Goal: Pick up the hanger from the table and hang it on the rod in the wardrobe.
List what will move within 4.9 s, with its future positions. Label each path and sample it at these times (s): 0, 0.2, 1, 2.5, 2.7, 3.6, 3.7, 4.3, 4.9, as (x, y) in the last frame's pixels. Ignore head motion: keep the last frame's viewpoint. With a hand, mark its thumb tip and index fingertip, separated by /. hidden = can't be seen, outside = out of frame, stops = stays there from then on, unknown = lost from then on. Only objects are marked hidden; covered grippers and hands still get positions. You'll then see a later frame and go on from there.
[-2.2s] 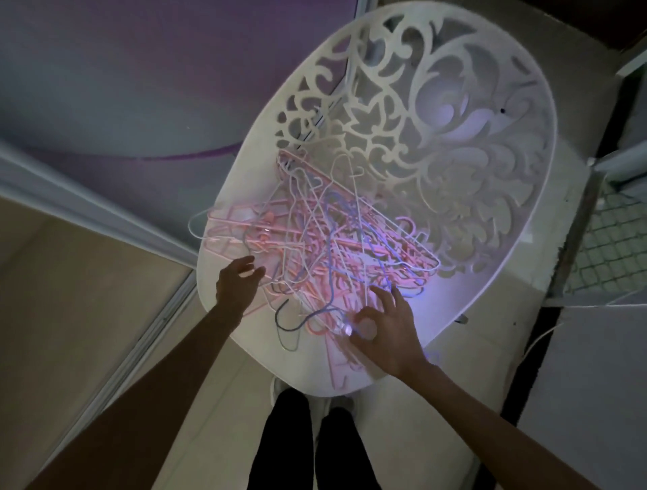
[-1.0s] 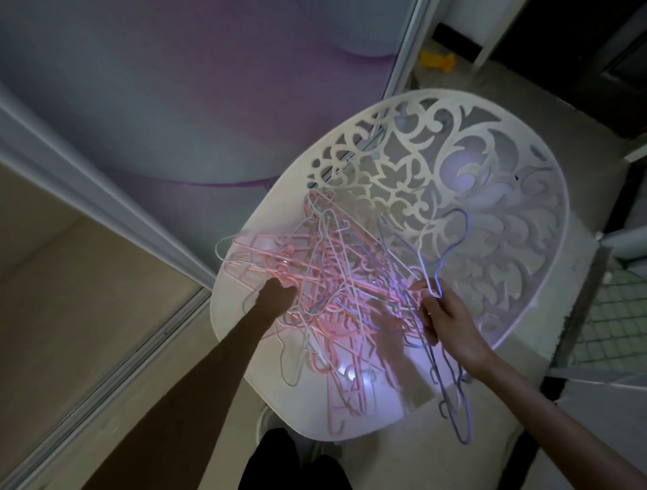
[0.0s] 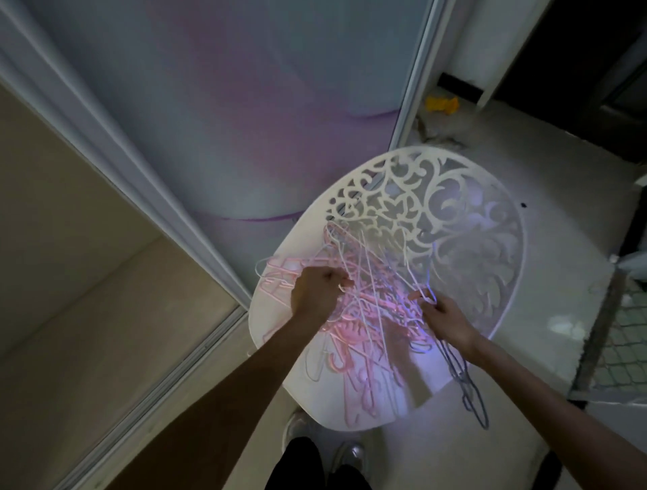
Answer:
pair of blue wire hangers: (445, 338) (463, 344) outside hidden hidden outside outside outside hidden
white wire hanger: (359, 313) (377, 346) hidden hidden hidden hidden hidden hidden hidden
white wire hanger: (352, 318) (366, 337) outside outside outside outside outside outside hidden
left hand: (341, 273)/(354, 284) (340, 270)/(354, 283) outside unknown
right hand: (422, 298)/(411, 298) (434, 289)/(416, 299) outside unknown

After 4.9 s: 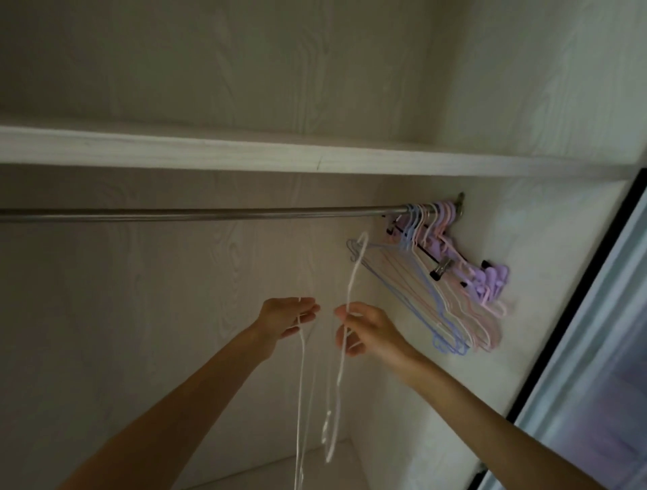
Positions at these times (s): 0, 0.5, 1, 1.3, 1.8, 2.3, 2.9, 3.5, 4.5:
pair of blue wire hangers: (409, 286) (409, 286) (409, 286) (411, 290) (423, 277) (423, 277) (423, 277) (415, 286) (443, 306)
white wire hanger: (340, 364) (363, 305) (372, 290) (401, 291) (407, 282) (407, 282) (407, 282) (410, 291) (436, 308)
white wire hanger: (302, 399) (277, 387) (266, 374) (271, 368) (321, 361) (401, 323) (380, 297) (398, 295) (429, 310)
left hand: (315, 302)/(318, 304) (296, 293)/(305, 296) (289, 291)/(298, 295) (282, 282)/(295, 289) (360, 248)/(362, 255) (337, 225)/(329, 198) (319, 252)/(321, 202) (321, 260)/(320, 203) outside
right hand: (337, 314)/(332, 316) (361, 276)/(358, 285) (370, 231)/(361, 197) (397, 228)/(396, 195) (327, 310)/(336, 310) (383, 270)/(375, 288) (365, 248)/(370, 264) (400, 237)/(403, 212) outside

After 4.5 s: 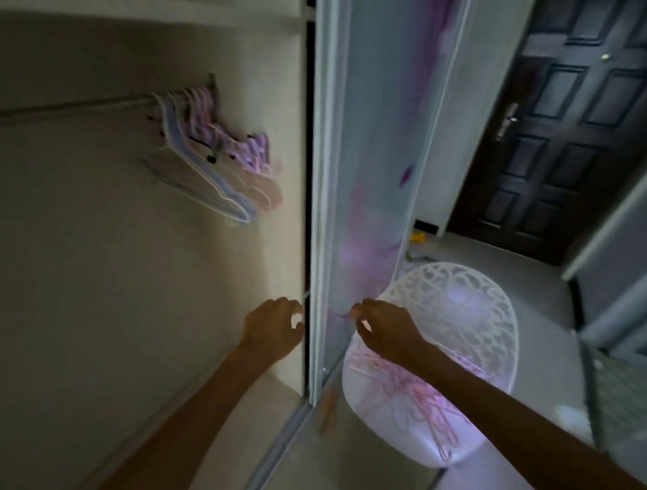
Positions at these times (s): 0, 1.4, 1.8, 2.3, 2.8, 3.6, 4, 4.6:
white wire hanger: hidden (389, 374) (395, 373) (395, 377) (386, 374) (396, 366) (394, 371) (359, 348)
pink wire hanger: hidden (426, 343) (431, 342) (438, 335) (447, 329) (436, 349) (436, 352) (440, 334)
white wire hanger: hidden (429, 345) (435, 346) hidden hidden hidden (443, 356) (444, 338)
bunch of blue and pink wire hangers: hidden (418, 338) (418, 338) (418, 338) (418, 338) (418, 338) (419, 339) (429, 325)
left hand: (303, 314)/(304, 300) (378, 362)/(371, 360) (384, 352)/(388, 350) (385, 355)/(389, 358) (375, 352)/(375, 350) (380, 343)/(381, 340) (376, 346)/(376, 342) (353, 321)/(360, 325)
right hand: (357, 314)/(348, 309) (431, 369)/(429, 359) (440, 355)/(431, 357) (451, 331)/(445, 334) (464, 329)/(458, 331) (432, 371)/(432, 353) (437, 359)/(436, 358) (459, 348)/(452, 347)

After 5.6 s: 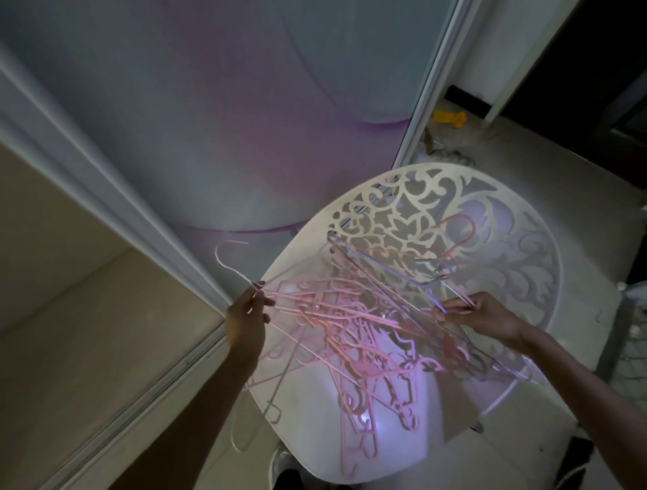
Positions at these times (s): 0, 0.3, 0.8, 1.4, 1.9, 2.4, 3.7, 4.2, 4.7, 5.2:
white wire hanger: (271, 338) (287, 330) (244, 327) (221, 339) (177, 395) (183, 417) hidden hidden hidden hidden
pink wire hanger: (430, 298) (441, 305) (475, 302) (382, 353) (408, 359) (499, 371) hidden hidden hidden hidden
white wire hanger: (440, 308) (456, 325) (514, 324) (397, 373) (416, 398) (550, 457) hidden hidden hidden hidden
bunch of blue and pink wire hangers: (399, 293) (403, 292) (458, 313) (365, 340) (359, 389) (359, 389) hidden hidden hidden hidden
left hand: (258, 293)/(264, 282) (259, 292)/(262, 281) (231, 273)/(237, 264) (222, 279)/(231, 266) (185, 328)/(192, 310) (194, 322)/(199, 328) unknown
right hand: (444, 321)/(435, 311) (431, 311)/(424, 305) (474, 310)/(466, 308) (370, 374)/(378, 374) (410, 342)/(405, 349) (502, 333)/(466, 338) unknown

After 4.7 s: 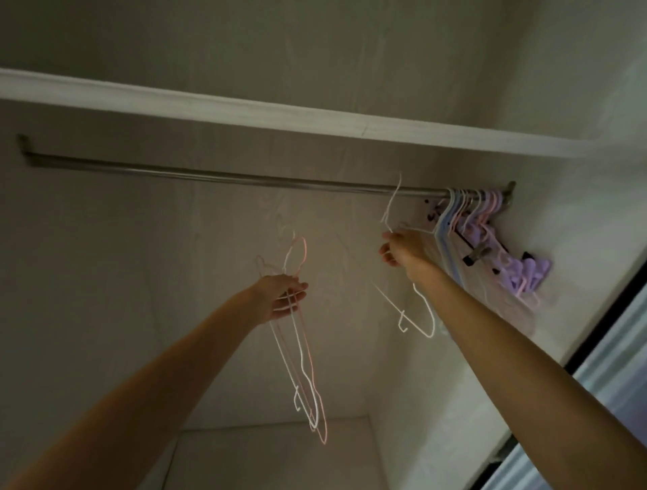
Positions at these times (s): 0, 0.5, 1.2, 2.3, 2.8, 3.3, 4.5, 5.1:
white wire hanger: (291, 338) (306, 330) (324, 307) (373, 341) (331, 323) (325, 321) (401, 277) (402, 273)
pink wire hanger: (301, 343) (312, 334) (328, 312) (394, 346) (425, 273) (398, 264) (418, 253) (418, 253)
white wire hanger: (399, 273) (365, 262) (431, 263) stops
left hand: (304, 291)/(302, 283) (310, 284)/(308, 277) (328, 267)/(327, 259) (369, 297)/(374, 302) (323, 278)/(331, 279) (320, 271)/(326, 274) (385, 218)/(362, 219) (331, 203)/(335, 174)
right hand: (391, 238)/(382, 238) (384, 201)/(395, 172) (440, 214)/(442, 192) (377, 308)/(376, 306) (427, 236)/(419, 229) (400, 220)/(414, 190) (396, 259)/(388, 270) (399, 255)/(402, 267)

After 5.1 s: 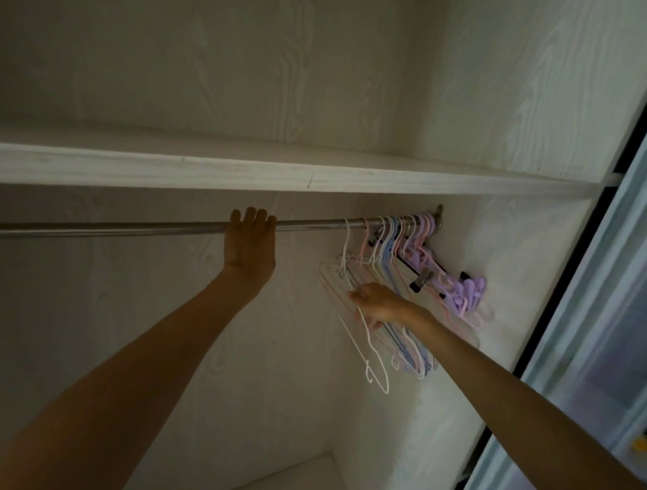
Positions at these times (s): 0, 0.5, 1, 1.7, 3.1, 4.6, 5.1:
white wire hanger: (356, 313) (344, 304) (386, 304) (404, 320) hidden hidden hidden
pink wire hanger: (372, 298) (366, 307) (396, 303) (411, 316) hidden hidden hidden
white wire hanger: (383, 301) (383, 301) (407, 301) (417, 314) hidden hidden hidden
left hand: (269, 244)/(271, 212) (271, 251)/(271, 207) (275, 251)/(271, 204) outside outside outside outside
right hand: (348, 292)/(352, 302) (359, 251)/(356, 227) (380, 248)/(382, 217) outside outside outside outside

